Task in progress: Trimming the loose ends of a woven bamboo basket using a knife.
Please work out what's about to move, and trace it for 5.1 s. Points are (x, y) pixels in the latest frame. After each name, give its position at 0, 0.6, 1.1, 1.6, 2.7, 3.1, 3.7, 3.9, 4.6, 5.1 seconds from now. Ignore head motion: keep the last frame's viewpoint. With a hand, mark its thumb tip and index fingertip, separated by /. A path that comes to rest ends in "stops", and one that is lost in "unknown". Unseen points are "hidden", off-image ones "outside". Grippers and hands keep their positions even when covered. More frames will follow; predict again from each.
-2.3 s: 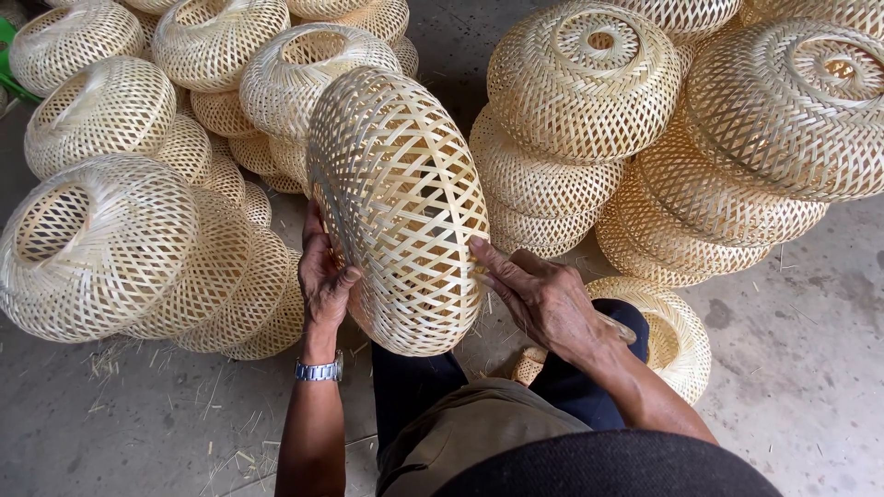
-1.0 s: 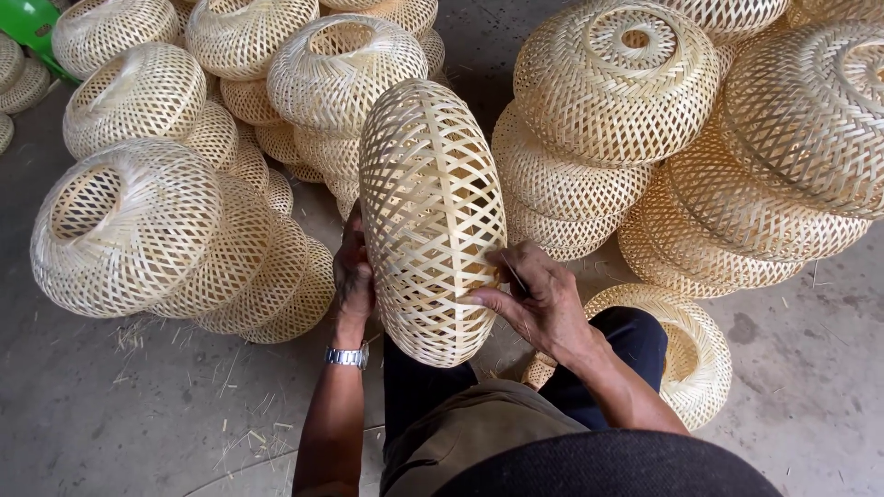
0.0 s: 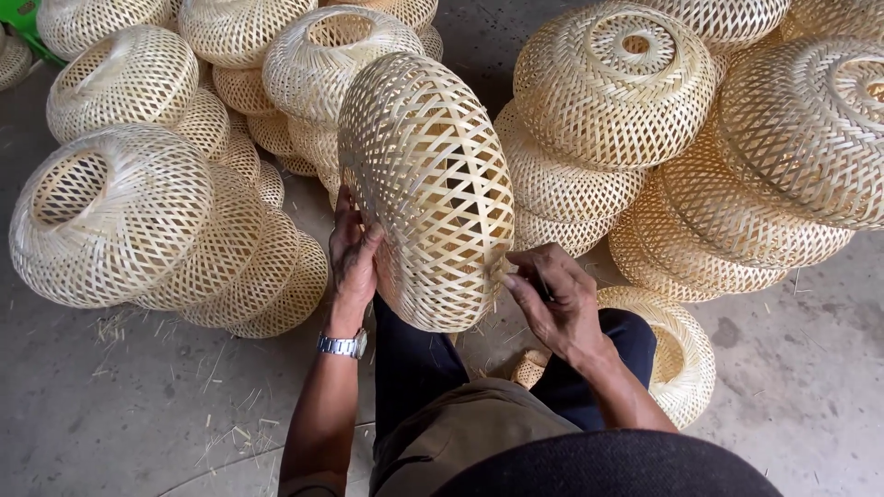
woven bamboo basket: (427, 192) (427, 203) (425, 203) (426, 203) (422, 205) (420, 207) (398, 186) (398, 178) (387, 180) (411, 203)
knife with wooden handle: (544, 287) (527, 285) (525, 261) (517, 257) (510, 284) (519, 280) (522, 296) (541, 312) (550, 276) (537, 248)
left hand: (375, 235)/(360, 200) (380, 241)/(351, 193) (380, 243)/(358, 193) (382, 244)/(356, 192) (378, 245)/(352, 193) (375, 248)/(356, 201) (344, 245)/(335, 199) (378, 217)/(365, 215) (393, 230)/(354, 225) (402, 249)/(376, 244)
right hand: (504, 282)/(506, 263) (480, 292)/(495, 273) (498, 266)/(500, 233) (505, 256)/(507, 232) (499, 281)/(493, 256) (478, 284)/(488, 255) (480, 298)/(488, 273) (522, 269)/(515, 277) (522, 259)/(523, 243) (490, 257)/(508, 231)

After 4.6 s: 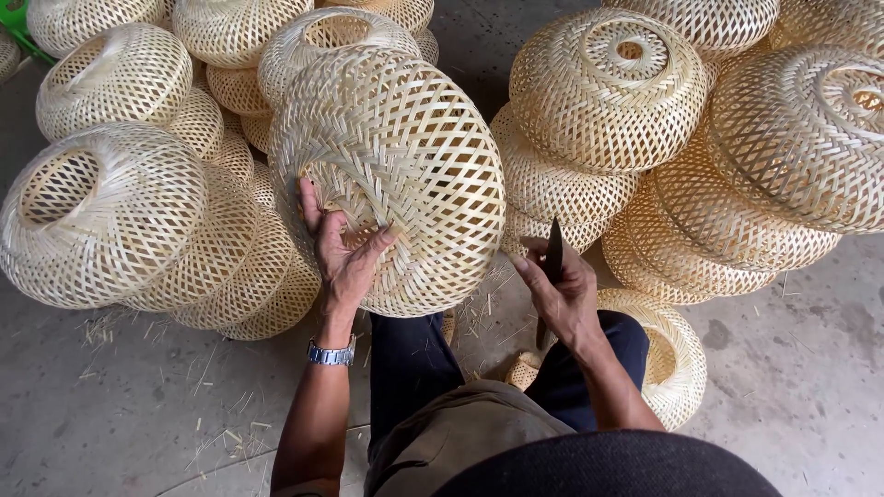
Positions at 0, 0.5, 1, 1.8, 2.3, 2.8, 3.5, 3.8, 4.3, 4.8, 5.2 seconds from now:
woven bamboo basket: (388, 181) (412, 205) (423, 210) (420, 202) (421, 182) (428, 182) (414, 166) (404, 165) (389, 168) (390, 174) (385, 178)
knife with wooden handle: (550, 279) (537, 250) (546, 256) (512, 249) (583, 262) (547, 282) (532, 285) (523, 294) (551, 275) (569, 278) (531, 281)
left hand: (393, 231)/(354, 226) (402, 250)/(376, 245) (409, 254)/(382, 243) (423, 247)/(383, 222) (403, 241)/(371, 220) (406, 213)/(393, 195) (415, 230)/(383, 211) (397, 219)/(378, 212) (390, 218)/(366, 220) (393, 226)/(365, 221) (403, 227)/(366, 229)
right hand: (522, 261)/(523, 245) (491, 260)/(509, 233) (512, 266)/(517, 248) (521, 270)/(509, 234) (531, 250)/(531, 220) (517, 246)/(528, 210) (511, 255)/(510, 249) (499, 268)/(504, 245) (519, 250)/(532, 207) (499, 253)/(496, 199) (498, 265)/(484, 237)

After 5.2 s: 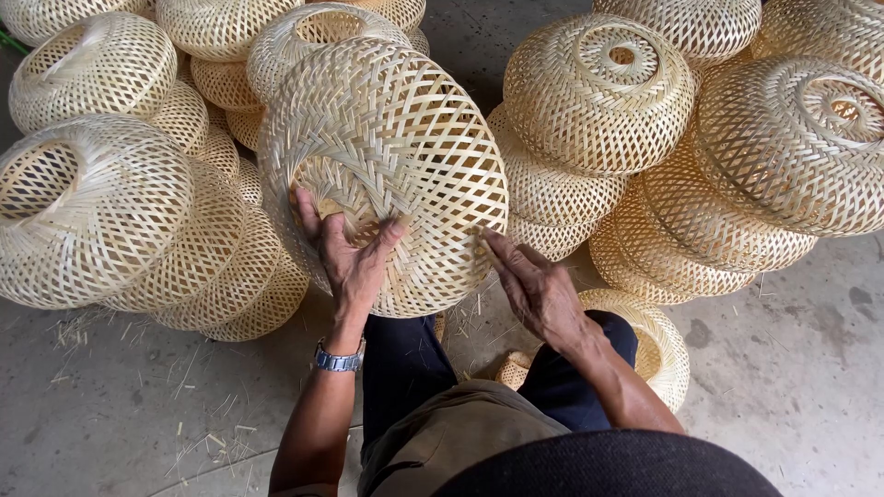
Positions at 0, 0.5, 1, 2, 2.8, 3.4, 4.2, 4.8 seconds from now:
woven bamboo basket: (384, 177) (385, 184) (387, 185) (373, 189) (383, 202) (396, 211) (402, 199) (413, 216)
knife with wooden handle: (532, 280) (515, 261) (530, 282) (512, 281) (494, 300) (543, 302) (519, 270) (528, 270)
left hand: (402, 226)/(363, 227) (403, 224)/(362, 220) (420, 231)/(370, 229) (418, 231)/(362, 230) (402, 224)/(361, 227) (425, 229)/(376, 231) (415, 233)/(372, 231) (414, 240)/(381, 239)
right hand: (498, 264)/(487, 236) (496, 268)/(512, 210) (497, 272)/(491, 227) (483, 274)/(480, 226) (476, 303)/(472, 263) (502, 278)/(481, 241) (491, 271)/(504, 238) (493, 275)/(499, 246)

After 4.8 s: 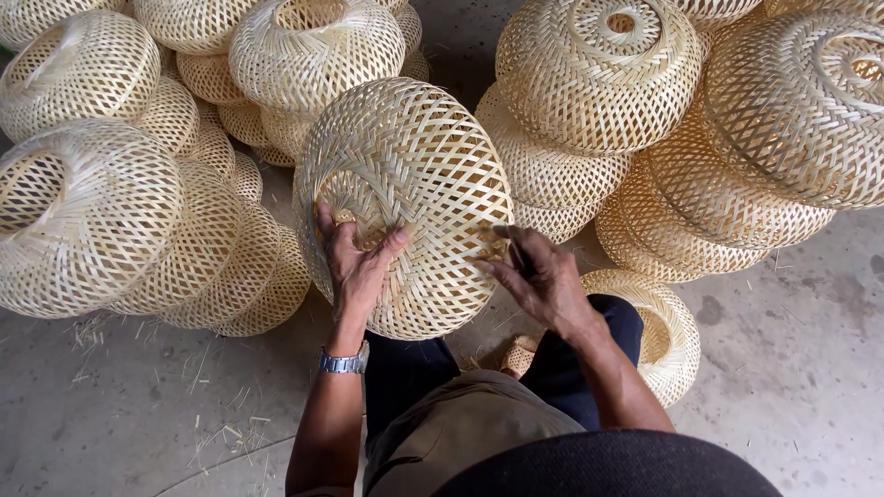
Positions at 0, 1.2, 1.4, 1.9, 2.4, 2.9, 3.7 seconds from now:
woven bamboo basket: (403, 207) (405, 174) (395, 156) (370, 141) (377, 151) (377, 158) (363, 149)
knife with wooden handle: (522, 260) (543, 327) (541, 330) (538, 305) (498, 257) (508, 273) (520, 333)
left hand: (404, 233)/(372, 232) (372, 190)/(362, 180) (359, 190)/(352, 177) (326, 166)/(323, 191) (320, 173)/(324, 183) (323, 176)/(324, 190) (341, 176)/(314, 164)
right hand: (486, 266)/(492, 236) (536, 267)/(518, 261) (538, 268)/(517, 261) (514, 261)/(504, 248) (482, 263)/(498, 204) (469, 265)/(467, 212) (461, 323)/(441, 293)

